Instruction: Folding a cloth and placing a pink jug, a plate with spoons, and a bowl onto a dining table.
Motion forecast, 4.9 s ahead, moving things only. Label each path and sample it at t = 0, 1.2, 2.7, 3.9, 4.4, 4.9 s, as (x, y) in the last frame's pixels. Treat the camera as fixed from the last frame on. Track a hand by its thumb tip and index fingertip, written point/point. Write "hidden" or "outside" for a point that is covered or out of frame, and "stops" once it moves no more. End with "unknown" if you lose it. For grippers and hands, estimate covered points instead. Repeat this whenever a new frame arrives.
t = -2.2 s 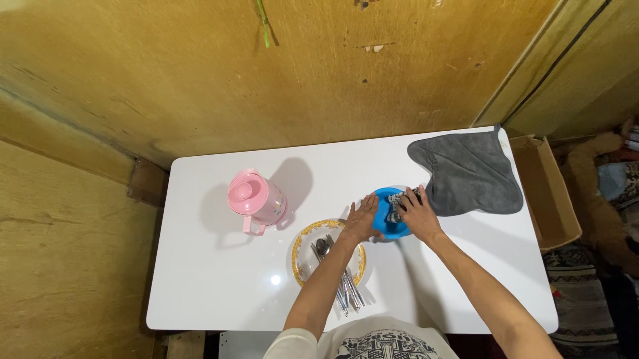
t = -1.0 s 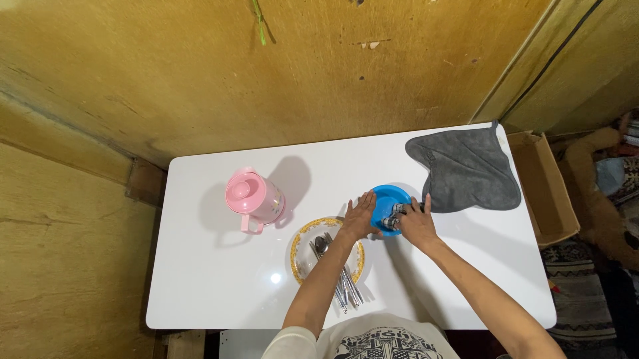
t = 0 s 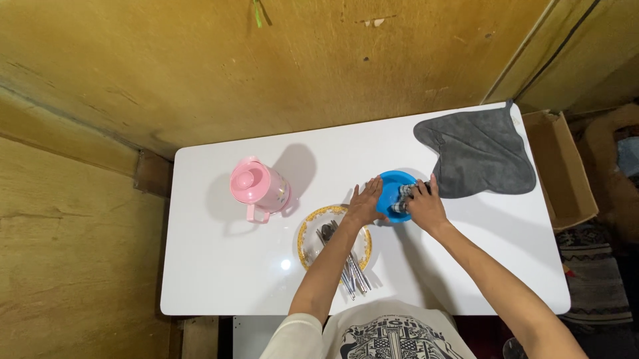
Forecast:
black-and-white patterned rag: (403, 197) (409, 196) (398, 202) (409, 180) (400, 199) (406, 179)
right hand: (412, 207)/(413, 202) (413, 206)/(411, 199) (399, 211)/(406, 206) (414, 192)/(407, 182) (400, 209)/(401, 204) (413, 192)/(405, 180)

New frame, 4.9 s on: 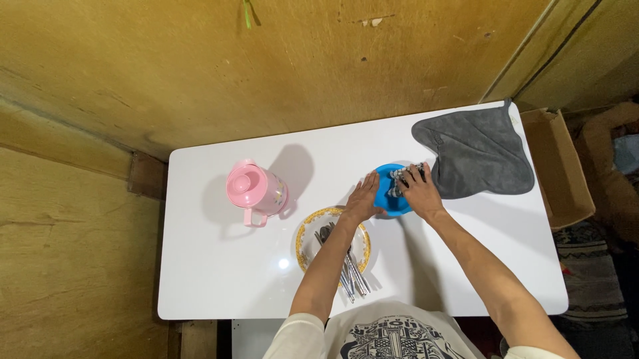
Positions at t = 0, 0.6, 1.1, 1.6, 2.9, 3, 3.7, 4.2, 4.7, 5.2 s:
black-and-white patterned rag: (401, 178) (398, 195) (404, 188) (396, 177) (394, 179) (390, 184) (401, 190) (390, 178) (396, 199) (401, 187)
left hand: (384, 213)/(377, 172) (374, 210)/(386, 175) (398, 223)/(371, 176) (390, 229)/(375, 176) (387, 223)/(371, 172) stops
right hand: (409, 191)/(400, 180) (404, 203)/(403, 197) (409, 201)/(406, 196) (404, 196)/(398, 189) (400, 193)/(390, 181) (391, 205)/(383, 184) (412, 201)/(412, 199) (399, 193)/(385, 182) (401, 210)/(396, 209) (412, 200)/(414, 199)

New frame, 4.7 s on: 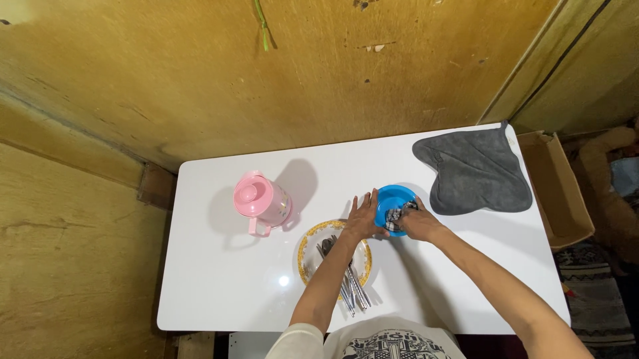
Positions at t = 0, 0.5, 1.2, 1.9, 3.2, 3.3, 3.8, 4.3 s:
black-and-white patterned rag: (397, 216) (402, 204) (403, 199) (401, 199) (396, 192) (395, 191) (392, 213) (400, 196)
right hand: (402, 227)/(397, 226) (413, 217)/(415, 216) (414, 216)/(404, 203) (408, 211)/(404, 200) (402, 208)/(391, 193) (400, 207)/(389, 191) (393, 222)/(399, 221) (407, 206)/(398, 194)

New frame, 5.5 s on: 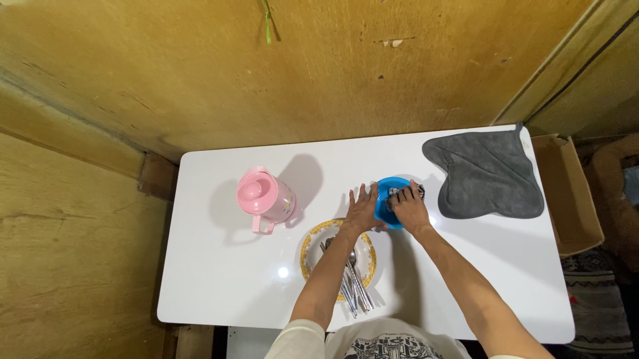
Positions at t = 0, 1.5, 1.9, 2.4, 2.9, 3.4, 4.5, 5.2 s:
black-and-white patterned rag: (401, 195) (406, 202) (399, 212) (404, 198) (404, 198) (401, 211) (401, 212) (403, 189)
right hand: (400, 207)/(395, 194) (411, 214)/(404, 204) (406, 223)/(397, 216) (409, 209)/(399, 196) (408, 212)/(400, 197) (406, 221)/(402, 215) (404, 223)/(398, 213) (408, 207)/(396, 195)

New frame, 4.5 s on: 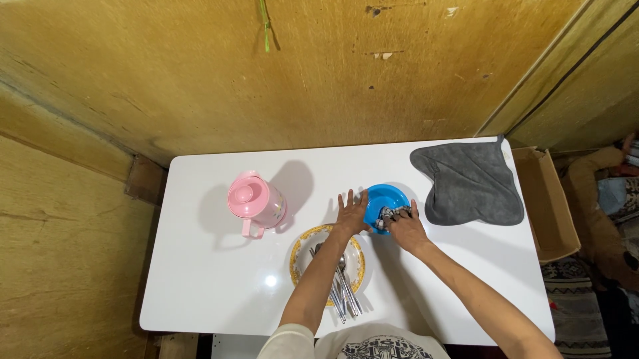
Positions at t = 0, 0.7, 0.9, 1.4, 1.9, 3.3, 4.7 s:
black-and-white patterned rag: (389, 216) (392, 195) (393, 202) (393, 210) (392, 194) (393, 199) (386, 216)
right hand: (393, 227)/(387, 218) (397, 212)/(385, 200) (396, 217)/(389, 204) (398, 221)/(393, 213) (397, 213)/(388, 201) (390, 214)/(387, 205) (394, 228)/(387, 213)

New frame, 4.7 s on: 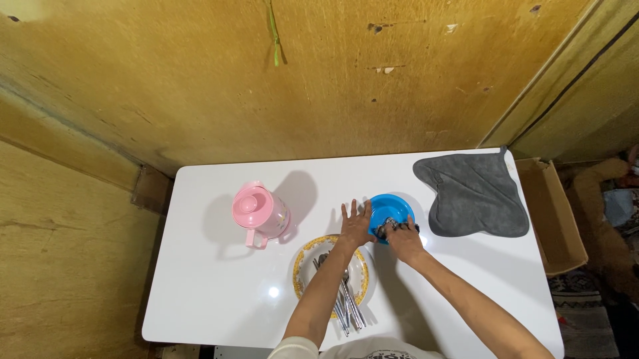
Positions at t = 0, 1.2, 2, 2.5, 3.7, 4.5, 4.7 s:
black-and-white patterned rag: (389, 227) (388, 227) (397, 220) (394, 222) (395, 212) (395, 208) (397, 207)
left hand: (375, 245)/(367, 200) (379, 245)/(366, 199) (379, 245)/(368, 200) (380, 245)/(367, 200) (376, 230)/(374, 214) (388, 236)/(378, 190) (389, 236)/(375, 190)
right hand: (397, 240)/(390, 224) (392, 239)/(391, 236) (400, 231)/(399, 222) (400, 231)/(402, 226) (404, 221)/(397, 210) stops

